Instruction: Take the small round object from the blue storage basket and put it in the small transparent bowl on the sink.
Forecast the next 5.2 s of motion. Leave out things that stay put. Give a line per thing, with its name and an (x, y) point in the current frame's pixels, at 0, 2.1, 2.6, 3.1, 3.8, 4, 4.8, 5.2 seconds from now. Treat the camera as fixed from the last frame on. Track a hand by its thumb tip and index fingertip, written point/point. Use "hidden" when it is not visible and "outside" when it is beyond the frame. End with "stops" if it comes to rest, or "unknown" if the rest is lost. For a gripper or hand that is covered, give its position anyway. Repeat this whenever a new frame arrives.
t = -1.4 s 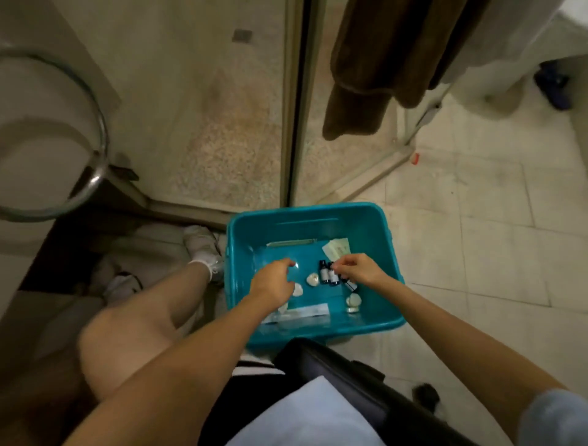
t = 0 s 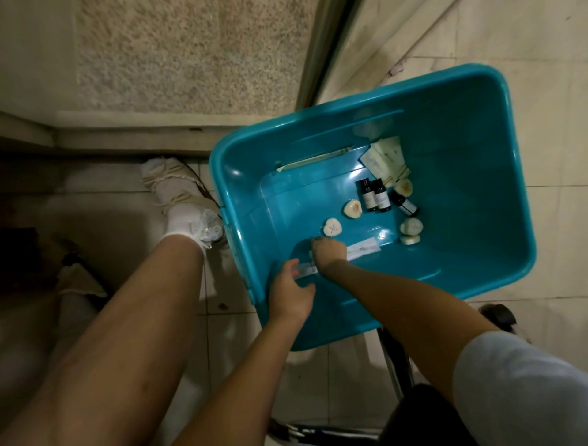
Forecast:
small white round soap: hidden (307, 243) (321, 256) hidden hidden hidden hidden hidden
small white round soap: (332, 227) hidden (363, 208) hidden hidden hidden hidden hidden
left hand: (312, 283)/(299, 261) (312, 248)/(304, 243) (330, 265)/(317, 256) (434, 346)/(338, 253) unknown

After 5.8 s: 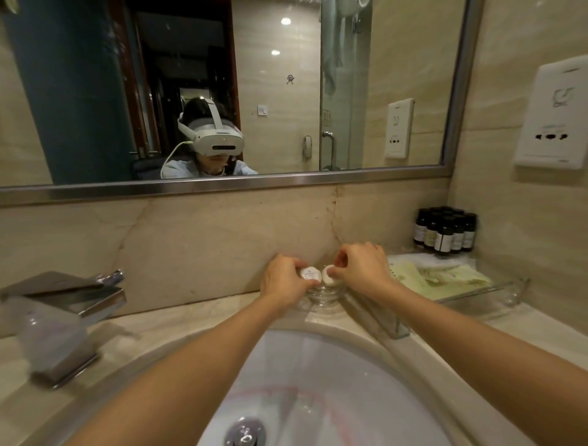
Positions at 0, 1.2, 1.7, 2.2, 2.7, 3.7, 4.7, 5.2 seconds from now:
left hand: (320, 281)/(305, 263) outside unknown
right hand: (326, 266)/(336, 261) outside unknown

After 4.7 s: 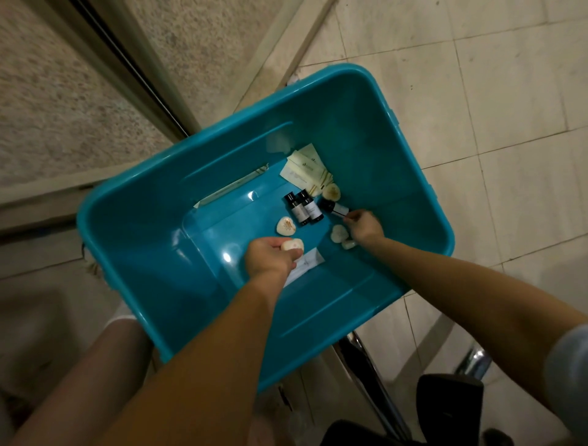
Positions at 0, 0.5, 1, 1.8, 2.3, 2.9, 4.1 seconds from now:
small white round soap: (292, 246) (292, 243) (278, 266) hidden hidden hidden hidden
small white round soap: (349, 244) (334, 226) (307, 195) hidden hidden hidden hidden
left hand: (301, 252)/(291, 244) (307, 249)/(295, 241) (293, 250)/(273, 250) unknown
right hand: (344, 218)/(345, 222) (325, 238)/(338, 236) (296, 199)/(304, 192) unknown

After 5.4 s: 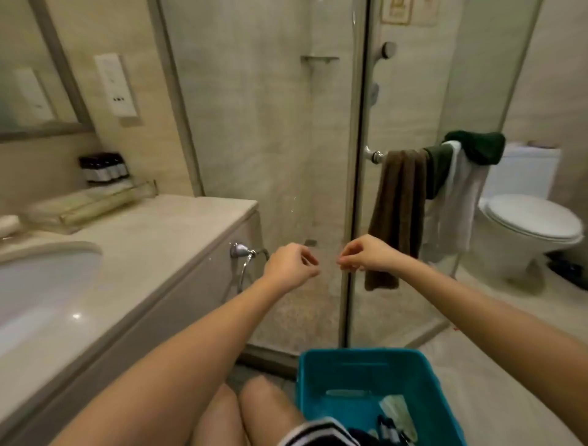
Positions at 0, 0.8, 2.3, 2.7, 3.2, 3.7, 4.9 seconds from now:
small white round soap: hidden (377, 412) (376, 441) (350, 399) (351, 373) (358, 370) (49, 231)
left hand: (320, 270)/(318, 266) (360, 391)/(356, 385) (353, 440)/(337, 421) (354, 417)/(341, 410) (351, 381)/(349, 381) (354, 376)/(354, 375) (45, 232)/(54, 234)
right hand: (336, 262)/(338, 264) (392, 397)/(392, 399) (375, 445)/outside (353, 402)/(352, 406) (354, 375)/(351, 374) (361, 371)/(359, 368) (59, 224)/(57, 218)

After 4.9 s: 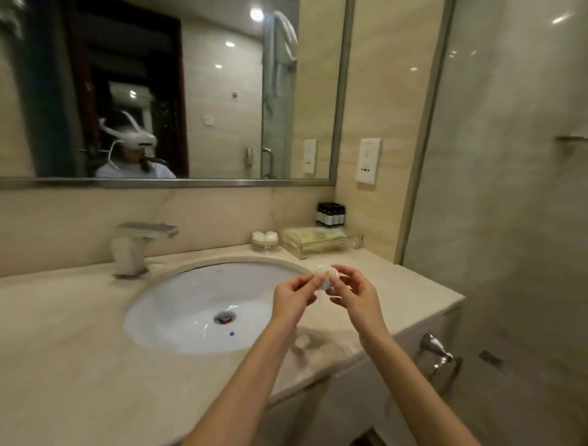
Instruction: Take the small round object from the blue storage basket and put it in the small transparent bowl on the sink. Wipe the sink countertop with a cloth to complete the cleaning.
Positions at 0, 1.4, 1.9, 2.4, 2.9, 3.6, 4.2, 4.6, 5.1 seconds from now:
small white round soap: (326, 278) (270, 229) (265, 235) (268, 235) hidden hidden hidden hidden hidden
gray cleaning cloth: hidden hidden hidden hidden hidden outside outside outside (1, 327)
left hand: (322, 276)/(322, 277) (262, 247)/(261, 234) (262, 260)/(262, 235) (262, 260)/(263, 237) (208, 290)/(211, 290) outside outside outside (7, 356)/outside
right hand: (332, 275)/(330, 268) (267, 231)/(267, 226) (260, 234)/(266, 230) (265, 231)/(266, 232) (246, 243)/(245, 246) outside outside outside (28, 323)/(20, 301)

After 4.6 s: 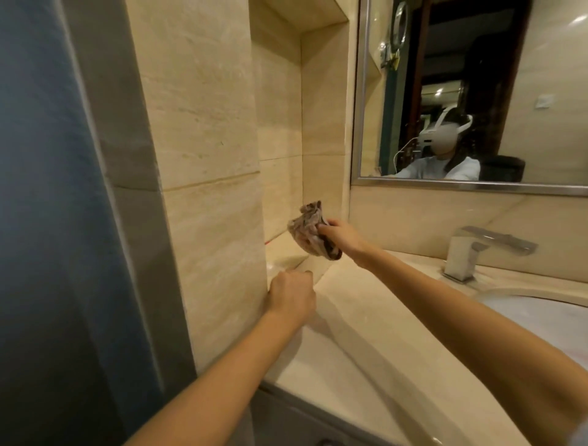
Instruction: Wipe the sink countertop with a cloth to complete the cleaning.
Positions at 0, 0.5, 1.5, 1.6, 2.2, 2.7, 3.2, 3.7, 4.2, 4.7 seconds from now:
gray cleaning cloth: (312, 232) (419, 300) (443, 372) (440, 339) (404, 370) (354, 362) (367, 382) (355, 381) (328, 356) (350, 343)
left hand: (311, 280)/(308, 274) (415, 323)/(409, 291) (421, 346)/(417, 333) (408, 310)/(410, 299) (298, 346)/(294, 324) (287, 344)/(290, 322) (287, 344)/(290, 324) (284, 353)/(286, 337) (275, 362)/(279, 320) (300, 319)/(300, 287)
right hand: (316, 228)/(309, 230) (429, 304)/(419, 282) (450, 351)/(441, 341) (451, 310)/(433, 301) (358, 358)/(360, 327) (311, 332)/(317, 307) (322, 369)/(328, 335) (315, 358)/(327, 328) (287, 335)/(281, 320) (309, 332)/(302, 309)

